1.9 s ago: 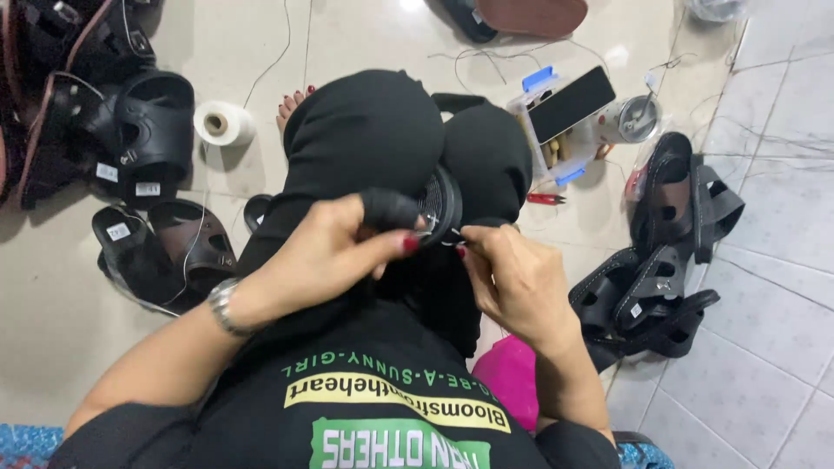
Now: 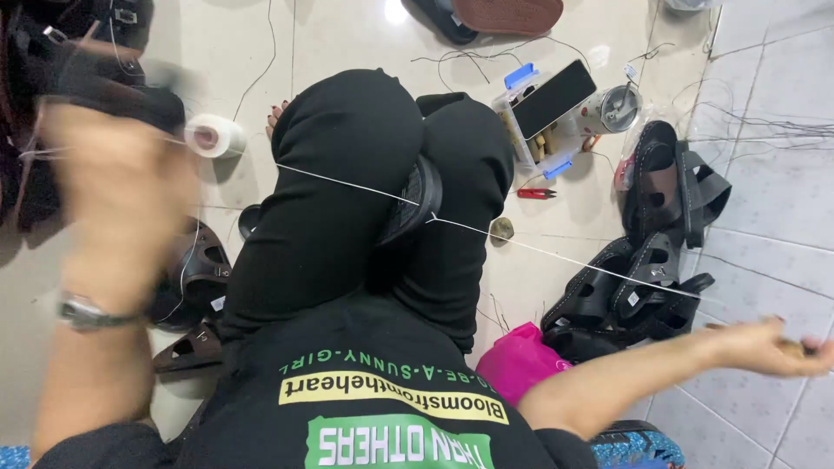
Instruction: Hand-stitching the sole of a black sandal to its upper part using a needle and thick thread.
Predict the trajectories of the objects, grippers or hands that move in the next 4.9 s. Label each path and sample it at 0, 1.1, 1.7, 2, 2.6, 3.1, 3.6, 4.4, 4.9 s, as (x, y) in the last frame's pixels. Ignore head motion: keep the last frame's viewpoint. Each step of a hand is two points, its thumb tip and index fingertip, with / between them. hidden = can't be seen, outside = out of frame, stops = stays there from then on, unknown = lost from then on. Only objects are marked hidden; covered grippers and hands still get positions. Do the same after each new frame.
black sandal: (420, 199) (405, 159) (410, 195) (412, 199) (401, 196) (404, 200) (402, 197) (399, 187) (399, 187)
wooden-handled stitching awl: (795, 345) (445, 199) (463, 248) (465, 246) (429, 245) (424, 254) (467, 293) (592, 283) (456, 242)
thick white thread: (434, 218) (310, 223) (376, 235) (374, 241) (374, 241) (396, 246) (422, 261) (395, 245) (389, 244)
left hand: (223, 135)/(203, 97) (400, 238)/(385, 229) (351, 241)/(351, 128) (391, 260)/(409, 171) (392, 259)/(387, 181) (386, 276)/(388, 255) (415, 258)/(393, 215) (296, 219)/(284, 204) (210, 194)/(179, 152)
right hand: (780, 262)/(785, 256) (401, 185)/(432, 186) (466, 262)/(444, 225) (463, 258)/(432, 228) (426, 257)/(415, 224) (427, 259)/(421, 242) (435, 289)/(435, 284) (606, 272)/(607, 258) (459, 222)/(462, 204)

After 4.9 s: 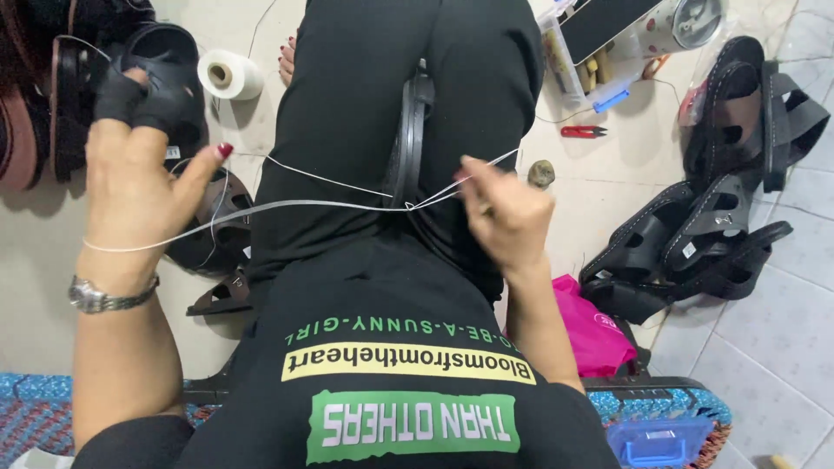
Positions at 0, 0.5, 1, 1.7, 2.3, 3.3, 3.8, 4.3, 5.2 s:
black sandal: (410, 141) (410, 141) (410, 141) (421, 156) (415, 154) (419, 156) (405, 154) (428, 158) (416, 152)
wooden-handled stitching awl: (487, 206) (678, 237) (553, 186) (478, 225) (441, 220) (496, 264) (526, 255) (479, 254) (504, 232)
thick white thread: (410, 206) (423, 214) (433, 214) (406, 216) (406, 216) (439, 225) (396, 227) (437, 226) (416, 223)
left hand: (208, 150)/(166, 102) (377, 242)/(363, 218) (377, 266)/(333, 274) (404, 238)/(413, 151) (403, 225)/(395, 169) (435, 231)/(384, 198) (325, 219)/(296, 161) (417, 238)/(417, 177) (367, 268)/(389, 252)
right hand: (492, 182)/(498, 160) (644, 222)/(665, 206) (524, 169)/(521, 185) (473, 240)/(438, 205) (442, 237)/(431, 207) (472, 272)/(469, 248) (488, 247)/(485, 224) (476, 236)/(458, 216) (471, 244)/(469, 241)

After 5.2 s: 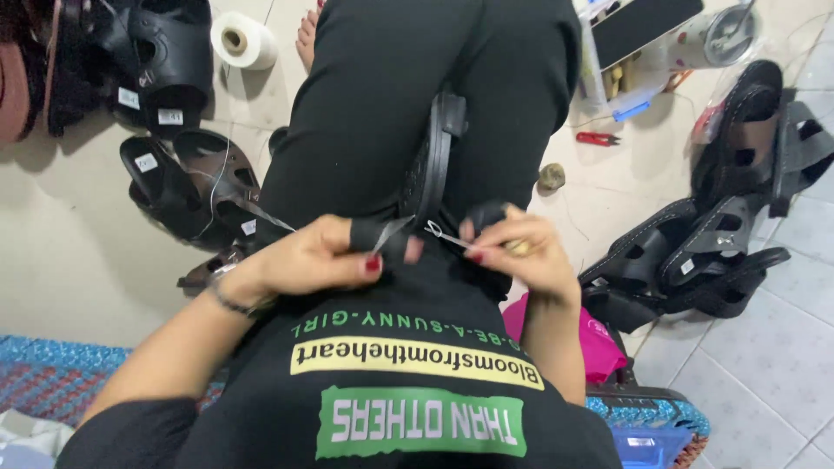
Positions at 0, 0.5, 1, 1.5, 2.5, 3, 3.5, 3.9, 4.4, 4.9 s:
black sandal: (437, 156) (437, 156) (437, 156) (437, 156) (449, 156) (444, 152) (437, 148) (443, 135) (436, 145) (436, 145)
wooden-handled stitching awl: (515, 245) (549, 197) (479, 225) (482, 218) (454, 209) (449, 217) (539, 268) (488, 253) (480, 241) (680, 230)
thick white thread: (431, 229) (426, 225) (403, 223) (389, 222) (405, 203) (419, 204) (443, 210) (433, 234) (432, 217) (422, 216)
left hand: (384, 270)/(406, 256) (270, 285)/(244, 277) unknown
right hand: (482, 255)/(479, 251) (517, 193)/(526, 180) (478, 244)/(452, 209) (485, 235)/(449, 203) (456, 230)/(439, 200) (452, 222)/(451, 204) (525, 278)/(504, 232) (451, 278)/(456, 269) (503, 227)/(491, 212) (656, 234)/(670, 212)

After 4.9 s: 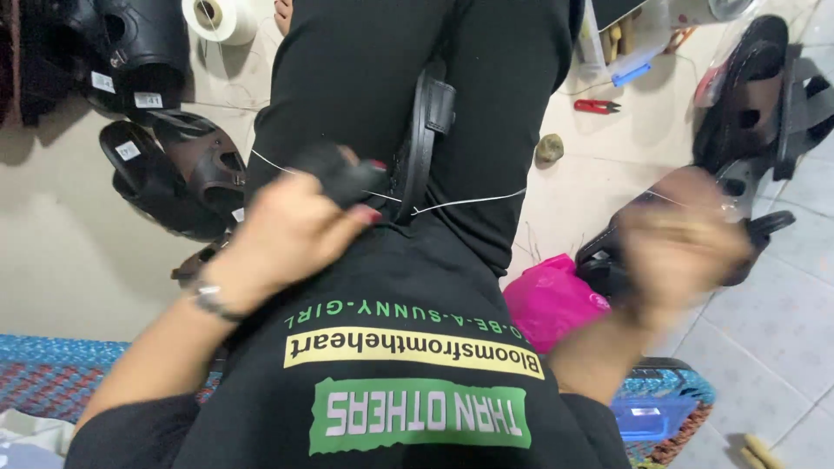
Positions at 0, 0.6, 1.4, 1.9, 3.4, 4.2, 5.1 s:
black sandal: (425, 137) (425, 137) (435, 132) (431, 138) (427, 113) (427, 123) (427, 123)
wooden-handled stitching awl: (697, 221) (504, 165) (476, 211) (446, 209) (506, 250) (726, 253) (638, 179)
thick white thread: (417, 211) (412, 208) (397, 204) (394, 211) (432, 229) (418, 211) (425, 209)
left hand: (349, 205)/(330, 204) (361, 265)/(314, 270) (405, 225)/(418, 130) (373, 222)/(358, 208) (422, 227)/(389, 194) (261, 147)/(244, 135) (375, 207)/(367, 200)
right hand: (670, 226)/(688, 202) (471, 154)/(478, 162) (475, 227)/(439, 191) (442, 216)/(443, 196) (455, 270)/(464, 241) (736, 224)/(739, 221) (600, 183)/(618, 140)

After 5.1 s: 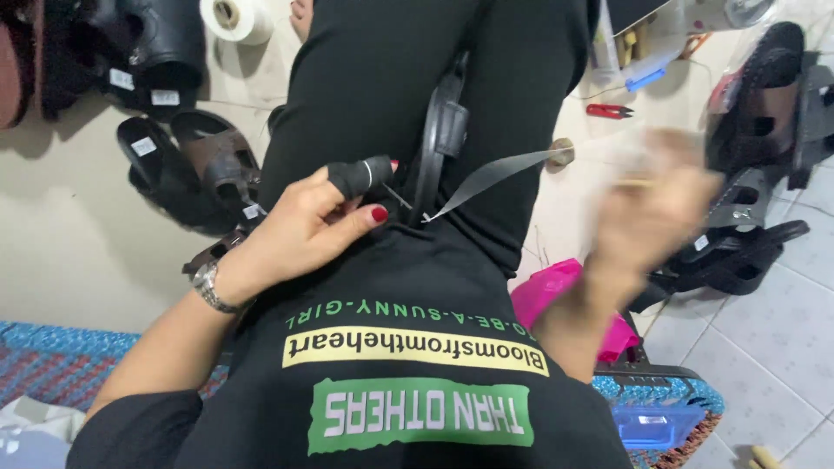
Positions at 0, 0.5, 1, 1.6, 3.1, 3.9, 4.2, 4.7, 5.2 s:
black sandal: (438, 137) (438, 137) (438, 137) (425, 174) (432, 139) (434, 138) (427, 137) (431, 135) (416, 138)
wooden-handled stitching awl: (645, 185) (533, 208) (656, 198) (522, 271) (483, 228) (467, 220) (445, 209) (445, 208) (510, 250)
thick white thread: (430, 218) (415, 218) (421, 225) (412, 216) (412, 216) (412, 216) (412, 216) (421, 203) (427, 210)
left hand: (378, 222)/(370, 214) (369, 242)/(330, 236) (173, 188)/(152, 184) (459, 326)/(473, 217) (381, 248)/(395, 183) (407, 232)/(424, 154) (397, 224)/(387, 159) (399, 224)/(395, 199) (396, 241)/(371, 171)
right hand: (606, 188)/(623, 146) (513, 212)/(505, 226) (622, 178)/(648, 145) (472, 252)/(479, 234) (485, 236)/(458, 203) (470, 234)/(432, 198) (438, 222)/(429, 195) (445, 216)/(439, 195) (472, 259)/(475, 218)

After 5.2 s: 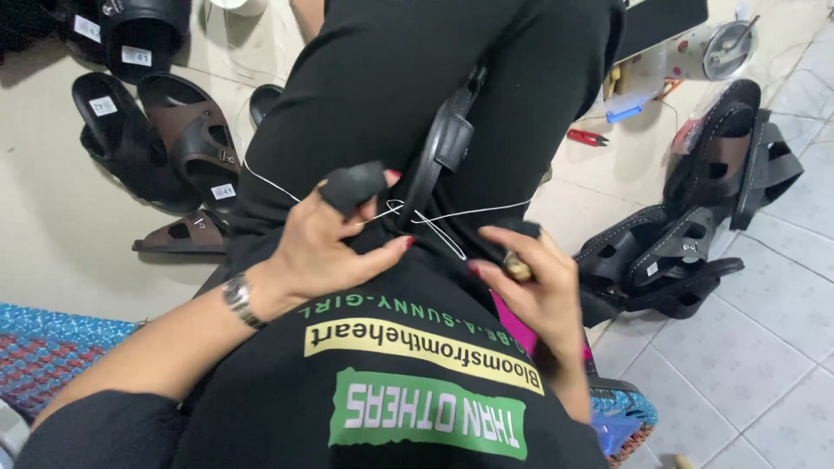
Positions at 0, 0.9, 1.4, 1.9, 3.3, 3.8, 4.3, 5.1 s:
black sandal: (440, 150) (452, 148) (470, 150) (486, 161) (486, 161) (486, 161) (486, 161) (501, 135)
wooden-handled stitching awl: (516, 267) (496, 264) (492, 263) (754, 289) hidden (432, 243) (552, 209) (478, 231)
thick white thread: (425, 220) (437, 236) (434, 232) (425, 234) (411, 234) (359, 243) (413, 228) (405, 216)
left hand: (407, 248)/(393, 176) (424, 240)/(399, 207) (414, 243)/(406, 198) (168, 72)/(162, 33) (98, 81)/(85, 59) (242, 288)/(264, 272) (258, 208)/(228, 217) (427, 236)/(445, 152)
right hand: (478, 272)/(486, 233) (453, 262)/(455, 258) (485, 251)/(469, 230) (729, 248)/(724, 246) unknown

